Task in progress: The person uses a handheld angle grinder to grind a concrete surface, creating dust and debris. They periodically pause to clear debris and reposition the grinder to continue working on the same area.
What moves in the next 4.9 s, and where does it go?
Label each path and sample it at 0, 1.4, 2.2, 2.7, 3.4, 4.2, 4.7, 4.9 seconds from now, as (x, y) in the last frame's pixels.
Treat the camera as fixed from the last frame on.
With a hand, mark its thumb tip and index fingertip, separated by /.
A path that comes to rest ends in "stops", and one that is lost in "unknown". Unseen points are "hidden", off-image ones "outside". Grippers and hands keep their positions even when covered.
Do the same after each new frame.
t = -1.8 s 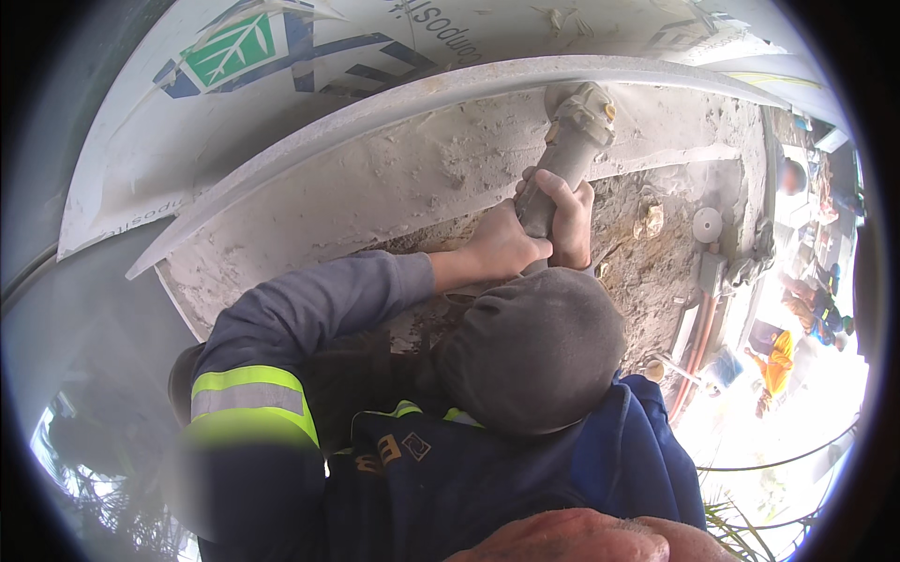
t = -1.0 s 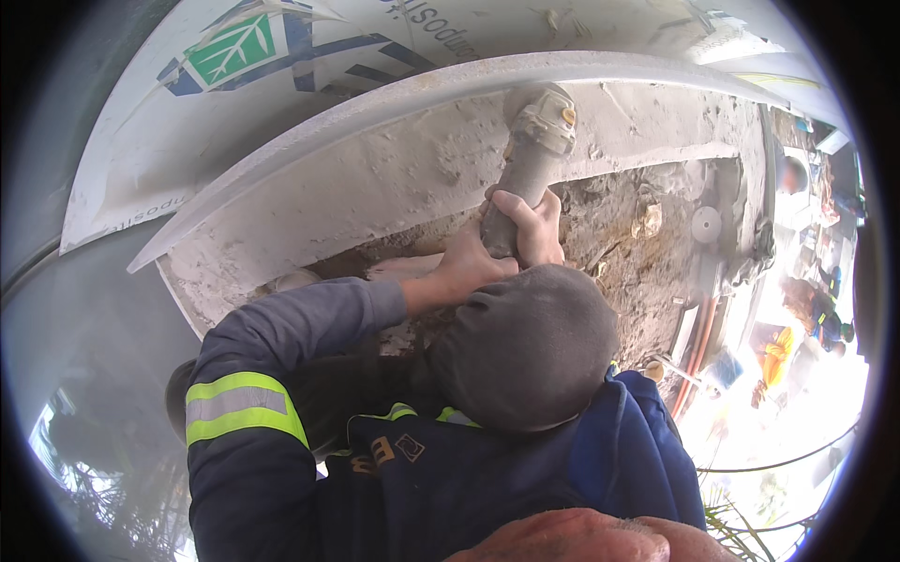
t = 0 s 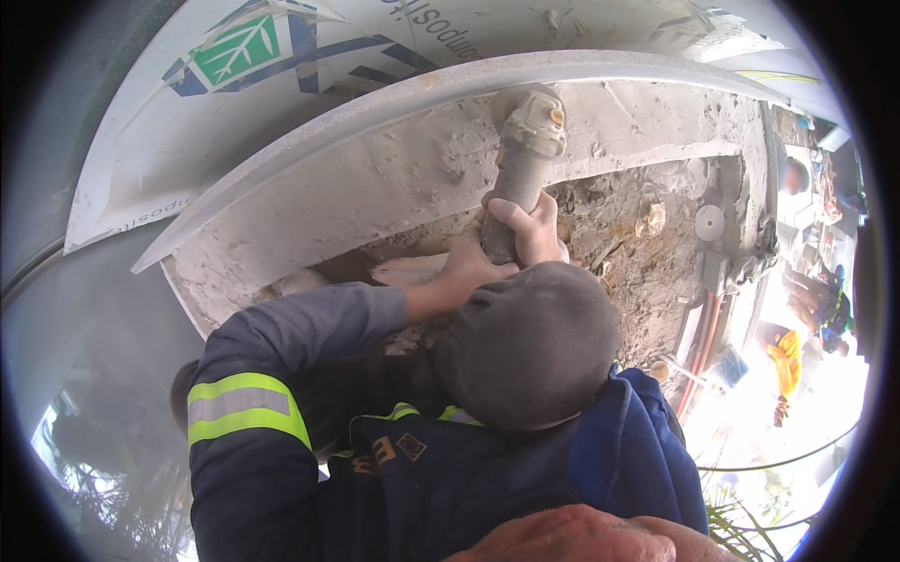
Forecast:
dusty angle grinder: (520, 169) (478, 184) (458, 189) (442, 192) (491, 180) (501, 176) (474, 182) (461, 185)
left hand: (523, 271)/(499, 229) (482, 283)/(468, 246) (479, 291)/(460, 253) (478, 290)/(455, 260) (509, 283)/(483, 243) (510, 281)/(485, 243) (497, 285)/(474, 247) (491, 285)/(464, 252)
right hand: (495, 203)/(491, 198) (451, 223)/(454, 210) (434, 238)/(438, 219) (425, 246)/(429, 223) (469, 223)/(469, 215) (477, 220)/(478, 203) (453, 232)/(453, 217) (444, 237)/(445, 215)

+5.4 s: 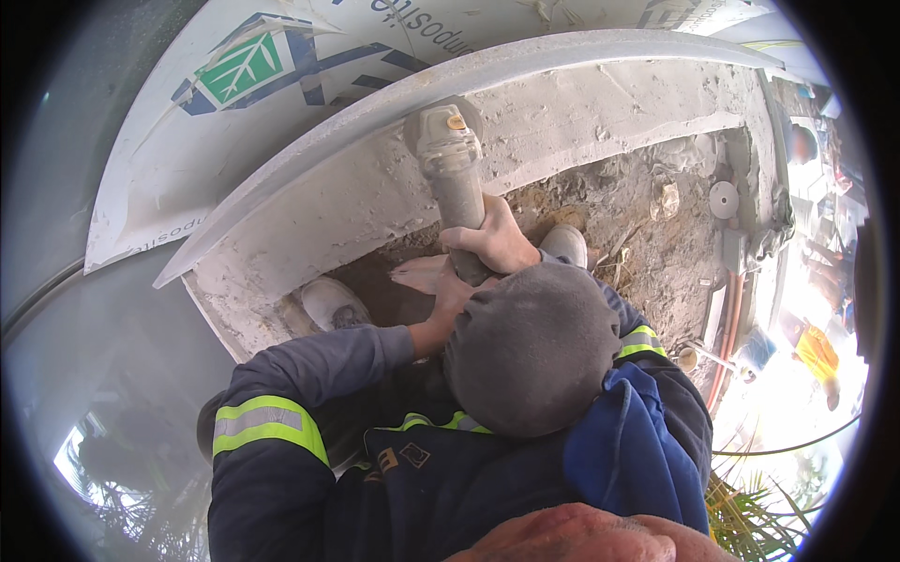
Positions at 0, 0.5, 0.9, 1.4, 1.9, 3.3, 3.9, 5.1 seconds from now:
dusty angle grinder: (456, 185) (445, 188) (497, 173) (545, 148) (646, 174) (704, 212) (691, 199) (683, 211)
left hand: (504, 281)/(474, 252) (505, 289)/(477, 256) (527, 277)/(497, 239) (528, 252)/(505, 221) (576, 243)/(561, 211) (611, 231)/(604, 206) (345, 150)/(339, 128) (382, 121)/(372, 112)
right hand: (446, 237)/(447, 217) (441, 239)/(445, 216) (480, 219)/(479, 208) (511, 186)/(510, 172) (593, 176)/(594, 164) (662, 217)/(653, 206) (653, 205)/(673, 224) (487, 421)/(511, 422)

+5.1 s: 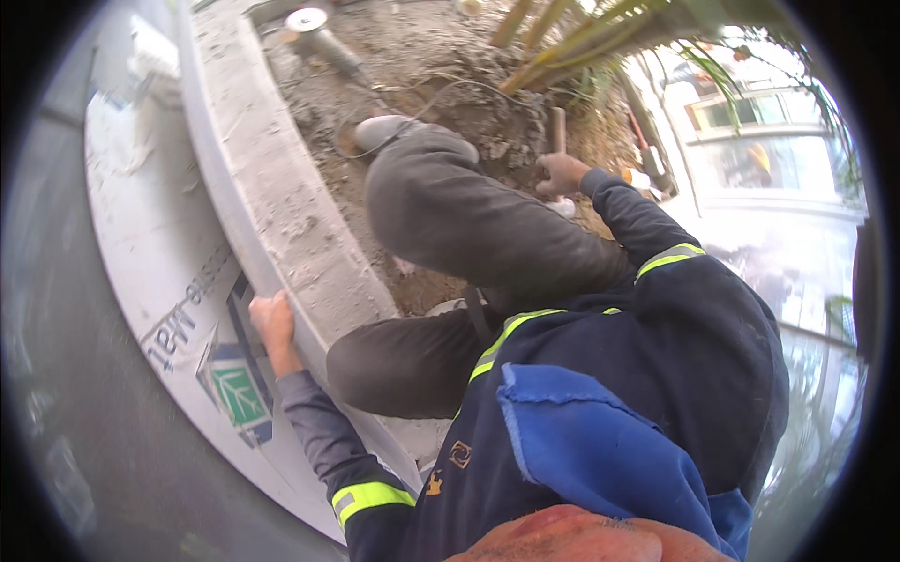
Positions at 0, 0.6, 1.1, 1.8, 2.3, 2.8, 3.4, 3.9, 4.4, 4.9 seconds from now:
rubber mallet with wooden handle: (560, 163) (564, 172) (587, 173) (459, 97) (287, 143) (264, 119) (269, 145) (238, 115) (129, 156) (137, 158)
long gray stone slab: (219, 190) (219, 190) (219, 190) (219, 190) (219, 190) (219, 190) (219, 190) (234, 220) (244, 232) (244, 234)
left hand: (282, 292)/(277, 302) (278, 302)/(274, 305) (283, 301)/(280, 306) (285, 288)/(280, 289) (286, 278)/(277, 285) (284, 286)/(276, 284) (282, 288)/(275, 281) (279, 282)/(275, 273) (283, 274)/(283, 272) (285, 271)/(282, 271)
right hand: (537, 184)/(540, 162) (551, 203)/(551, 201) (571, 201)/(572, 198) (488, 101)/(487, 93) (267, 144)/(273, 144) (256, 106)/(257, 107) (258, 126)/(260, 131) (239, 125)/(255, 123) (139, 141)/(132, 135) (145, 132)/(137, 138)

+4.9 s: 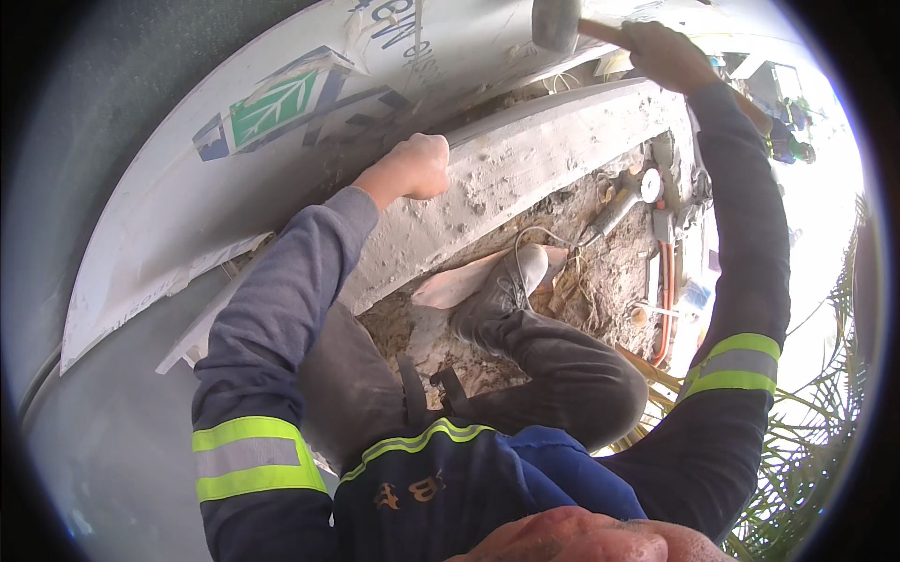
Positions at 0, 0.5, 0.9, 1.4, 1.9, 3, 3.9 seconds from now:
rubber mallet with wooden handle: (619, 38) (613, 79) (638, 196) (535, 206) (552, 200) stops
long gray stone slab: (478, 129) (480, 137) (508, 135) (491, 140) (486, 142) (504, 138) (535, 134)
left hand: (430, 178)/(424, 169) (432, 184)/(428, 176) (430, 179)/(430, 170) (425, 187)/(425, 167) (426, 194)/(427, 166) (217, 356)/(195, 312) (223, 364)/(198, 322)
right hand: (634, 50)/(627, 36) (626, 82)/(619, 74) (613, 197)/(614, 198) (544, 186)/(555, 189) (512, 144)/(490, 155) (462, 138)/(466, 143) (498, 142)/(496, 144)

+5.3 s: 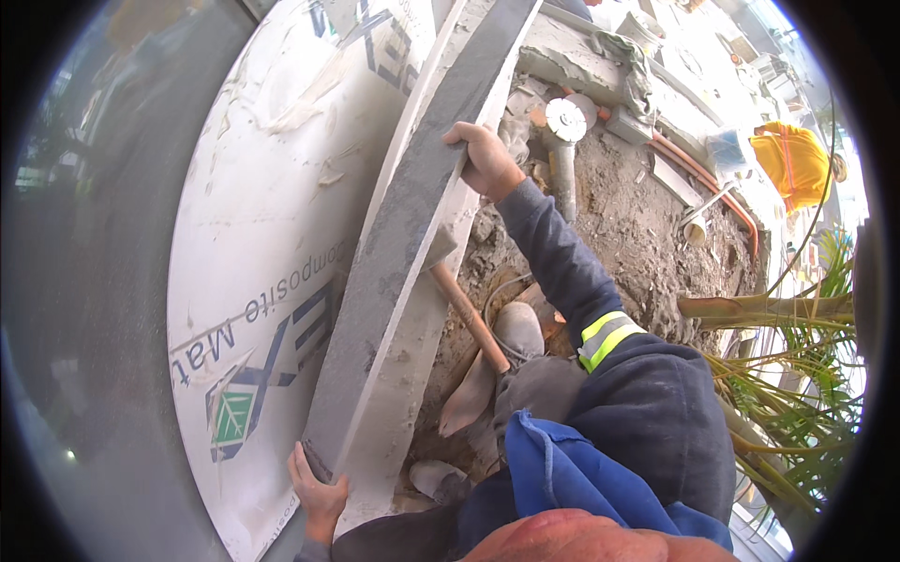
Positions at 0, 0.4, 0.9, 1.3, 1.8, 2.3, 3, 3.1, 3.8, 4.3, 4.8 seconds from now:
long gray stone slab: (404, 218) (423, 179) (425, 195) (424, 170) (418, 133) (417, 98) (466, 55) (463, 56) (461, 44) (468, 52) (488, 52)
left hand: (341, 476)/(295, 443) (331, 459)/(287, 424) (339, 466)/(294, 432) (346, 458)/(302, 425) (344, 408)/(292, 371) (383, 267)/(324, 240) (447, 182)/(390, 158) (447, 175)/(391, 151) (449, 142)/(392, 115) (446, 132)/(392, 120) (348, 369)/(321, 350)
right hand: (447, 133)/(445, 135) (469, 98)/(468, 98) (460, 119)/(458, 123) (458, 113)/(455, 112) (472, 52)/(461, 56) (370, 367)/(342, 343) (395, 283)/(384, 224) (399, 277)/(401, 248) (437, 185)/(442, 158) (447, 159)/(444, 159) (475, 126)/(478, 133)

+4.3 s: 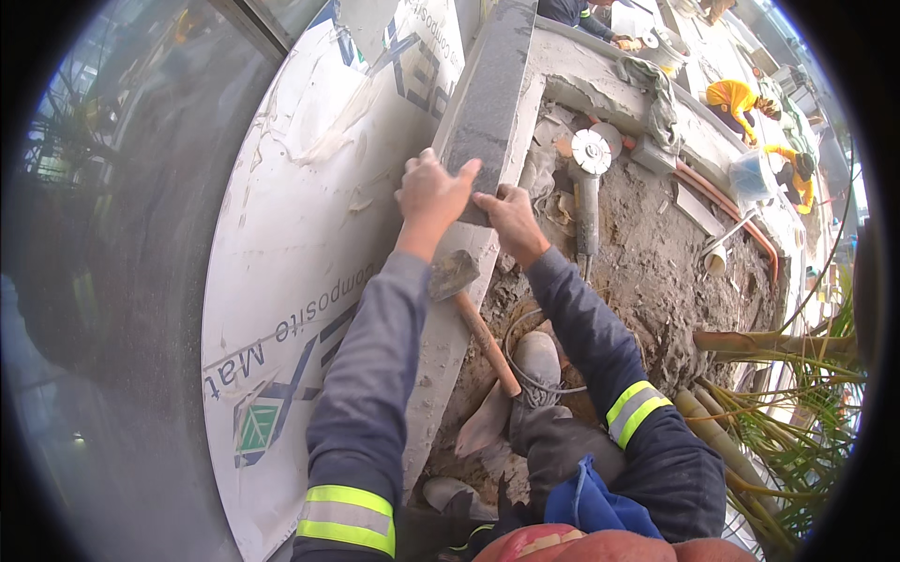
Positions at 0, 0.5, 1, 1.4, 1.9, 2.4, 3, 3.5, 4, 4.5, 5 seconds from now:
dusty angle grinder: (586, 197) (586, 197) (586, 197) (586, 197) (586, 197) (586, 197) (586, 197) (586, 197) (592, 203) (485, 243) (526, 279)
rubber mallet with wooden handle: (474, 318) (474, 318) (474, 318) (477, 314) (499, 278) (569, 330) (579, 283) (527, 265) stops
long gray stone slab: (495, 87) (517, 84) outside stops
left hand: (474, 168)/(421, 153) (371, 389)/(347, 370) (355, 397)/(350, 388) (365, 414)/(355, 401) (369, 414)/(358, 401) (379, 381)/(377, 372) (373, 396)/(360, 392) (370, 406)/(355, 399) (360, 404)/(327, 393) (558, 301)/(532, 270) (559, 341)/(529, 311)
right hand: (474, 194)/(471, 193) (502, 159)/(505, 165) (527, 200)/(534, 198) (473, 320)/(495, 296) (509, 295)/(527, 290) (584, 355)/(604, 346) (566, 305)/(578, 309) (584, 222)/(609, 200) (585, 196)/(589, 204) (514, 290)/(489, 263) (524, 271)/(510, 269)

